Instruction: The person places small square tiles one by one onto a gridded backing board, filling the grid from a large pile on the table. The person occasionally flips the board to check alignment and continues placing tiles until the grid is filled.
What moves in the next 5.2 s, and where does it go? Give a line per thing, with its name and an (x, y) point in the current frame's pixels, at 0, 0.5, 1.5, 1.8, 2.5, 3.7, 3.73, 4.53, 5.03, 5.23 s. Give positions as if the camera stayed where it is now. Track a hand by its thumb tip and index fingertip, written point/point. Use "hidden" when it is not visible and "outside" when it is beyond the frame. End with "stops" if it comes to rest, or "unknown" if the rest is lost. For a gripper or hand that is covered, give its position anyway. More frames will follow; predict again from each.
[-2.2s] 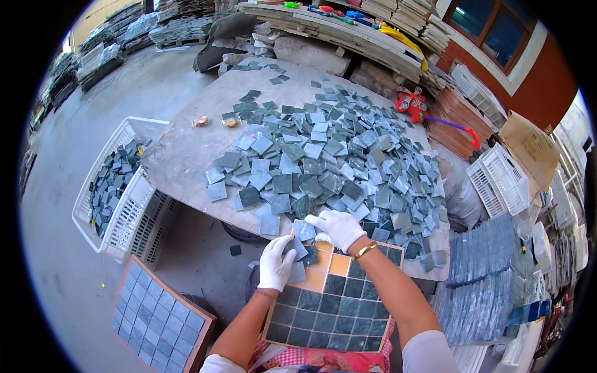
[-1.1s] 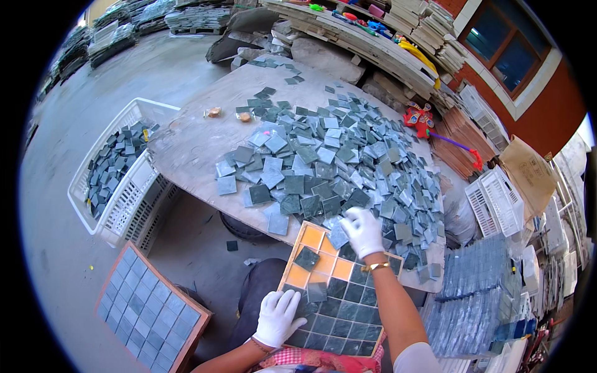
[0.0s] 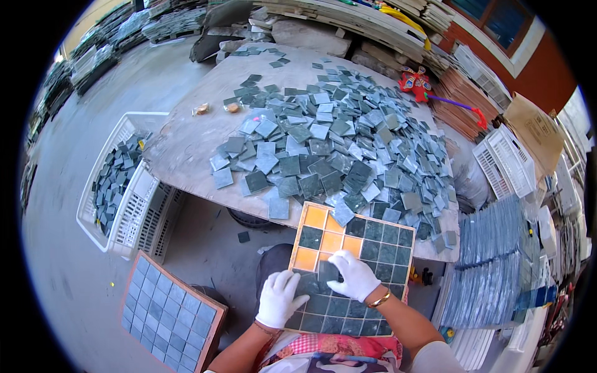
dark green square tile: (306, 283) (303, 259) hidden hidden hidden (310, 261) (310, 261) hidden hidden hidden
dark green square tile: hidden hidden hidden (344, 177) (322, 213) (318, 215) stops
green square tile: hidden hidden hidden hidden hidden (253, 152) (253, 151) (320, 236) (339, 243) (339, 243)
left hand: (305, 296)/(300, 274) (297, 270)/(298, 243) (328, 266)/(313, 235) (326, 267)/(311, 236) (323, 277)/(315, 253) (252, 165)/(249, 148) (252, 165)/(249, 148) (310, 250)/(316, 225) (320, 251)/(325, 222) (329, 255)/(339, 227)
right hand: (329, 286)/(331, 260) (327, 274)/(329, 256) (358, 176)/(358, 165) (340, 182)/(346, 168) (327, 208)/(328, 204) (294, 147)/(308, 131) (295, 147)/(309, 131) (332, 231)/(337, 217) (378, 247)/(382, 237) (380, 236)/(382, 227)

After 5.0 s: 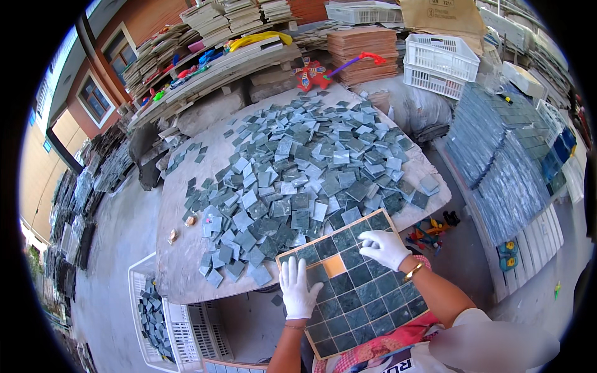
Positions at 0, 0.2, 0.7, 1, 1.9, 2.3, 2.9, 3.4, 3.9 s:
left hand: (319, 282)/(305, 260) (328, 280)/(319, 255) (345, 283)/(328, 260) (345, 279)/(326, 258) (318, 274)/(306, 258) (349, 271)/(325, 250) (394, 327)/(398, 314) (355, 290)/(346, 267) (309, 322)/(298, 305)
right hand: (360, 250)/(360, 237) (353, 240)/(353, 229) (306, 211)/(306, 202) (292, 188)/(300, 179) (342, 267)/(331, 255) (372, 248)/(372, 234) (337, 260)/(348, 230) (351, 258)/(353, 228) (338, 354)/(318, 331)

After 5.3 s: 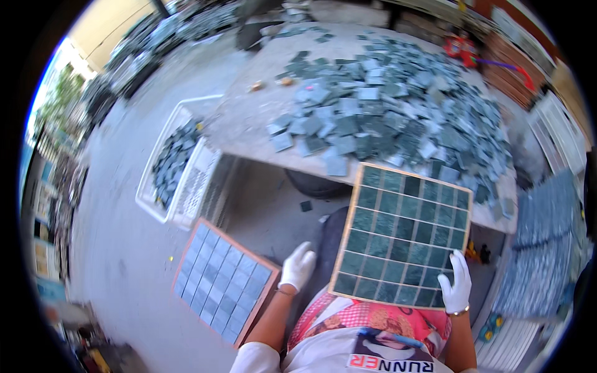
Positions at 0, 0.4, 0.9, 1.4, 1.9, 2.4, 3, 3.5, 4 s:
yellow gridded tile board: (403, 237) (404, 235) (413, 234) (419, 233) (392, 245) (428, 254) hidden hidden hidden
orange-red backing board: hidden hidden outside outside outside (156, 126) (425, 246) (413, 245) (431, 242)
left hand: (310, 256)/(306, 245) (199, 354)/(195, 351) (268, 364)/(273, 365) outside outside (159, 259)/(147, 242) (325, 271)/(319, 267) (336, 260)/(318, 262) (356, 215)/(346, 206)
right hand: (443, 277)/(455, 257) (461, 242)/(460, 223) (455, 214)/(451, 200) (454, 209)/(451, 197) (441, 207)/(436, 196) (163, 244)/(193, 169) (459, 270)/(453, 256) (445, 249)/(446, 258) (441, 234)/(449, 230)

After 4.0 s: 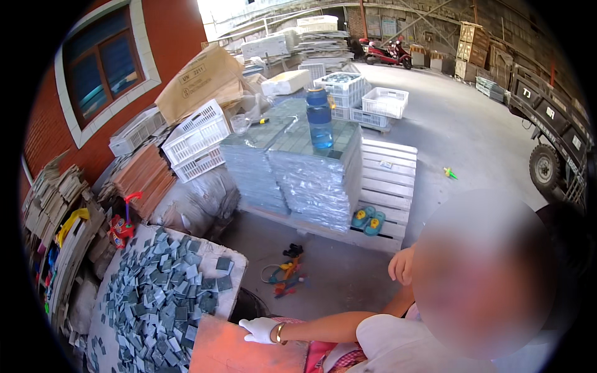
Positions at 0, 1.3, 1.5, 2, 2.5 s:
yellow gridded tile board: hidden (242, 371) (250, 371) (243, 371) (254, 368)
orange-red backing board: (247, 354) outside outside hidden hidden
right hand: (246, 338)/(245, 325) (241, 331)/(229, 329) (250, 328)/(239, 322) (199, 330)/(178, 305) (217, 331)/(206, 320)

